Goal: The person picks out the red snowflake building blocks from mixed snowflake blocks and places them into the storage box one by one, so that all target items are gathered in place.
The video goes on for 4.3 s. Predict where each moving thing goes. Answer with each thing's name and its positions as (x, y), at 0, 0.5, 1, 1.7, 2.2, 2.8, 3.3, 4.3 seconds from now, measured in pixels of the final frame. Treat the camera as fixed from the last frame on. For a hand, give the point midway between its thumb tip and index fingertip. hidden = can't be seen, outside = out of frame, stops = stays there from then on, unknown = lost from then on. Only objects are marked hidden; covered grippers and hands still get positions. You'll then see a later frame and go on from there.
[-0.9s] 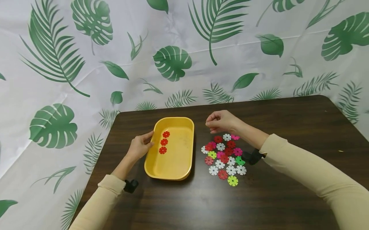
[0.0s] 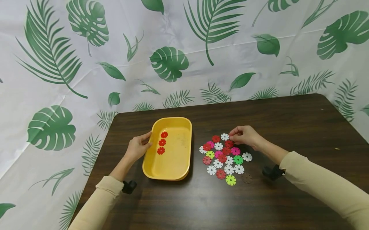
red snowflake block: (229, 144) (229, 144) (229, 144) (229, 144) (229, 144) (229, 143) (228, 141) (185, 140)
right hand: (232, 137) (232, 141) (231, 143) (232, 143) (232, 142) (234, 141) (232, 138) (189, 138)

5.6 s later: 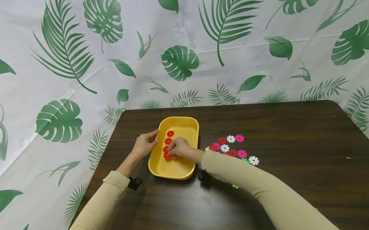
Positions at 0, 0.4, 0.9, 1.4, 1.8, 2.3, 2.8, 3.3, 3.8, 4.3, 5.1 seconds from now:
right hand: (170, 154) (169, 155) (169, 155) (168, 155) (168, 155) (169, 153) (170, 148) (185, 135) (209, 131) (223, 133) (234, 143)

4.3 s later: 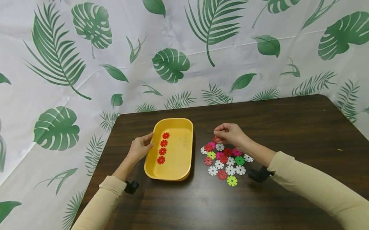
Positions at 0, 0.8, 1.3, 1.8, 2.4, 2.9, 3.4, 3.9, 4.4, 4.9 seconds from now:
right hand: (216, 132) (228, 141) (230, 147) (229, 150) (229, 151) (229, 152) (229, 151) (230, 150) (230, 149) (228, 145)

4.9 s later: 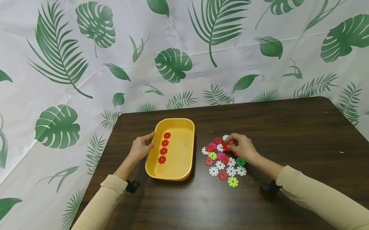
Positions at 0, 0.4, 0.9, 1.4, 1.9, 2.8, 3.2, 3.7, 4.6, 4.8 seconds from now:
red snowflake block: (227, 146) (216, 141) (195, 142) (176, 148) (166, 156) (160, 169) stops
right hand: (229, 145) (217, 141) (197, 140) (178, 146) (167, 155) (161, 167) (161, 167) (161, 166) (159, 163) (160, 159)

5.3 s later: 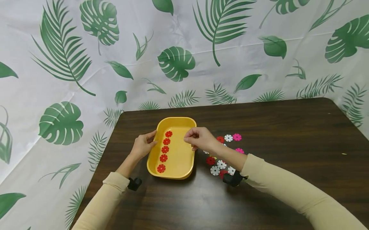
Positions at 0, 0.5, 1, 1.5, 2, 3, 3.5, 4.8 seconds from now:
red snowflake block: (220, 139) (220, 139) (220, 139) (220, 139) (220, 139) (221, 139) (221, 139) (203, 127)
right hand: (186, 140) (209, 133) (223, 132) (225, 135) (223, 136) (222, 139) (222, 139) (205, 125)

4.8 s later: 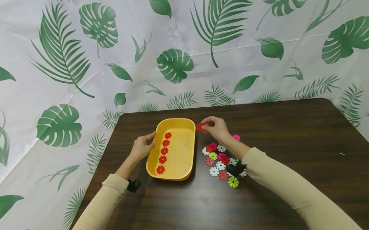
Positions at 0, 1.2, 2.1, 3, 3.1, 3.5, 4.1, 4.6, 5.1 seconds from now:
red snowflake block: (201, 128) (174, 133) (176, 135) stops
right hand: (203, 126) (177, 131) (180, 131) (181, 130) (180, 131) (177, 127) (202, 124) (221, 139) (226, 152)

